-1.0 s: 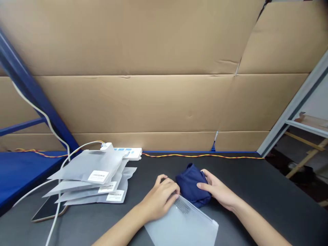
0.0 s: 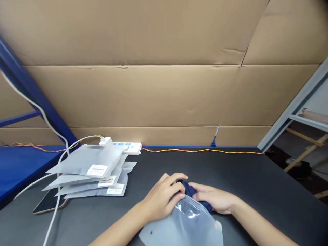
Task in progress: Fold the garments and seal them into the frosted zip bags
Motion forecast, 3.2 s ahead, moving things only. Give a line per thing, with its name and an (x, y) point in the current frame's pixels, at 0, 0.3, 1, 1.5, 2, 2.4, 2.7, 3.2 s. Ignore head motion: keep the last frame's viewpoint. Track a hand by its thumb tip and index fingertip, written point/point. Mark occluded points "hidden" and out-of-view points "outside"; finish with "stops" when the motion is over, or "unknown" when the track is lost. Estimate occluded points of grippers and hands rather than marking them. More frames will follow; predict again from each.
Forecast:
frosted zip bag with barcode label: (184, 224) (188, 219) (193, 224) (193, 219) (192, 220) (194, 209) (205, 195) hidden
left hand: (181, 193)/(184, 196) (178, 188)/(179, 192) (177, 196)/(178, 199) (175, 201)/(176, 199) (185, 192)/(185, 192) (179, 192)/(177, 196) (172, 184)/(169, 190) (172, 187)/(170, 192)

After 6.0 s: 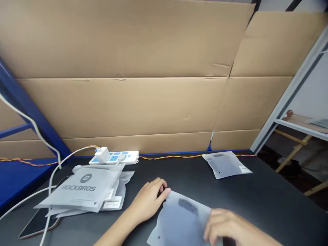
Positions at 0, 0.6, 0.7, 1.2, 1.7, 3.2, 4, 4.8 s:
frosted zip bag with barcode label: (182, 221) (184, 225) (184, 225) (165, 204) (177, 218) (180, 166) (180, 168) (180, 168)
navy blue garment: hidden hidden hidden hidden hidden (213, 179) (193, 222) (181, 220)
left hand: (168, 187)/(167, 192) (173, 188)/(171, 196) (173, 188)/(171, 197) (154, 168)/(153, 175) (165, 177)/(166, 182) (174, 175)/(175, 165) (192, 235)/(188, 212) (136, 222)/(134, 206)
right hand: outside/(209, 240) (172, 192)/(178, 199) (173, 191)/(179, 199) (184, 186)/(193, 195) (186, 209)/(179, 196) (225, 170)/(229, 166) outside/(193, 225) (211, 243)/(202, 220)

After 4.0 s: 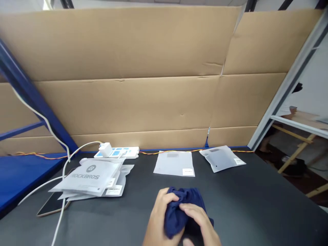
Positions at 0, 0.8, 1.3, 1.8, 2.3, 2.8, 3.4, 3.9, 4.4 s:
navy blue garment: (184, 209) (175, 208) (175, 210) (184, 224) (179, 209) (178, 205) stops
left hand: (180, 216)/(177, 197) (133, 206)/(132, 193) (134, 218)/(138, 215) (150, 221)/(159, 219) (163, 179)/(162, 182) (161, 164)/(161, 168) stops
right hand: (181, 234)/(182, 209) (198, 226)/(192, 207) (225, 231)/(221, 233) (232, 235)/(223, 225) (212, 177)/(208, 176) (202, 164)/(201, 166) stops

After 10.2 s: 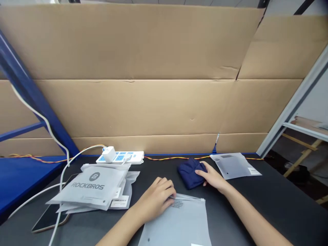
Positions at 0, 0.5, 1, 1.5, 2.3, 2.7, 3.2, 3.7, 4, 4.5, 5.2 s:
frosted zip bag with barcode label: (178, 221) (183, 218) (186, 218) (186, 217) (185, 218) (190, 220) (195, 222) (181, 224) (177, 222) (190, 215) (240, 156)
navy blue garment: (192, 173) (188, 175) (189, 183) (188, 184) (188, 189) hidden hidden hidden hidden hidden hidden
left hand: (174, 199)/(176, 199) (176, 192)/(178, 197) (175, 187)/(178, 191) (175, 186)/(178, 189) (174, 186)/(175, 190) (176, 189)/(178, 195) (179, 198)/(175, 199) (184, 195)/(182, 193) (182, 194)/(182, 196) (174, 190)/(171, 193) (179, 187)/(179, 195)
right hand: (196, 169)/(196, 165) (196, 176)/(192, 168) (196, 190)/(190, 175) (193, 182)/(193, 174) (190, 201)/(186, 179) (190, 196)/(195, 208) (189, 196)/(187, 195) (182, 197)/(181, 190) (187, 186)/(187, 182) (200, 172)/(199, 170) (247, 163)/(234, 150)

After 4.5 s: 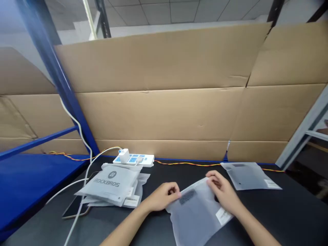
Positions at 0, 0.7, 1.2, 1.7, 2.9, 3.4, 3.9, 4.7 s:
frosted zip bag with barcode label: (197, 212) (251, 164) (255, 173) stops
frosted ROCKBROS zip bag: (109, 183) (109, 183) (109, 183) (109, 183) (109, 183) (120, 186) (120, 190) (212, 218)
left hand: (184, 194)/(180, 198) (188, 192)/(188, 200) (184, 196)/(187, 185) (180, 193)/(181, 180) (181, 199)/(182, 185) (123, 171)/(124, 171) (130, 163)/(132, 168) (189, 192)/(189, 190)
right hand: (210, 178)/(208, 177) (263, 174)/(247, 158) (232, 177)/(224, 164) (200, 189)/(195, 179) unknown

